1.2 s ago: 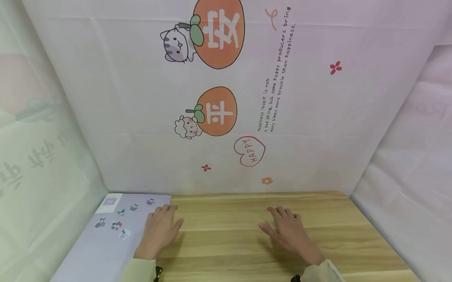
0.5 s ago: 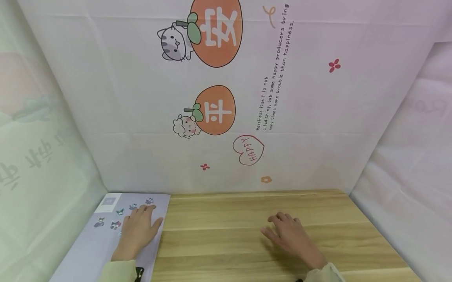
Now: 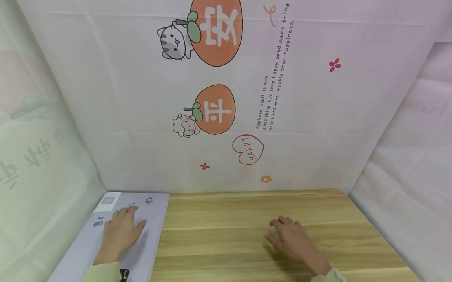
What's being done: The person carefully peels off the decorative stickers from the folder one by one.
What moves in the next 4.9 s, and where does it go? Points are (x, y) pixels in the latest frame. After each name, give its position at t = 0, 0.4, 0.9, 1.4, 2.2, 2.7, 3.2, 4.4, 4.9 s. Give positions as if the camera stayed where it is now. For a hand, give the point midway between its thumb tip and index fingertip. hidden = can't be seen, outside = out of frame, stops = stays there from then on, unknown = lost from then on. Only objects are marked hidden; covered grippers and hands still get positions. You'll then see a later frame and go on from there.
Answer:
lavender folder: (118, 240) (118, 240) (118, 240) (118, 240) (119, 241) (131, 242) (148, 243) (176, 244) (176, 244)
left hand: (145, 215) (132, 219) (116, 224) (111, 229) (116, 238) (128, 241) (143, 245) (166, 251) (158, 239)
right hand: (271, 230) (271, 232) (272, 234) (270, 235) (269, 235) (268, 237) stops

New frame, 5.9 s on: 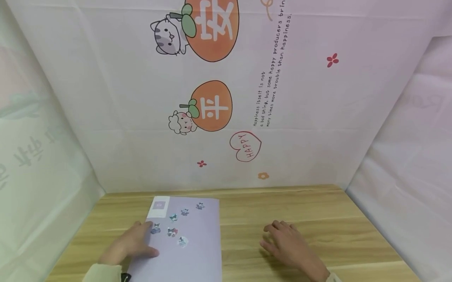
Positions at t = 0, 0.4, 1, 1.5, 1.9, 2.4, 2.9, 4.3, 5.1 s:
lavender folder: (180, 243) (198, 243) (218, 244) (228, 244) (232, 244) stops
left hand: (160, 238) (179, 239) (197, 244) (206, 246) (210, 246) (211, 244) (209, 240) stops
right hand: (267, 237) (264, 237) (259, 235) (253, 235) (248, 235) (240, 236) (233, 236) (215, 235) (212, 234)

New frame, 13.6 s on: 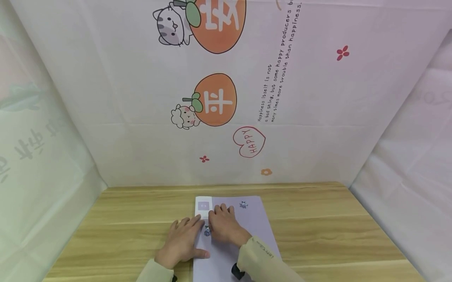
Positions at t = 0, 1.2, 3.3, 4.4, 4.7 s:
purple-blue cartoon sticker: (207, 230) (208, 232) (208, 235) (208, 238) (212, 238)
right hand: (217, 228) (218, 232) (219, 237) (221, 237) (224, 238)

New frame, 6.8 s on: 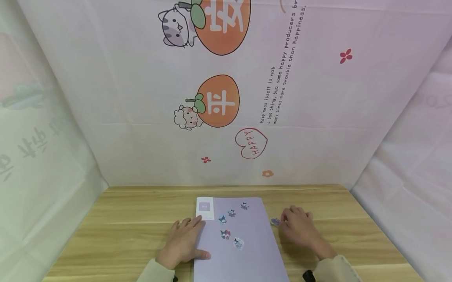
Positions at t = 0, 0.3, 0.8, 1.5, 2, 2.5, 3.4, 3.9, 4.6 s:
purple-blue cartoon sticker: (275, 222) (281, 222) (285, 221) stops
right hand: (286, 224) (291, 224) (297, 223) (294, 221) (294, 222) (293, 222) (295, 223) (296, 222) (299, 220)

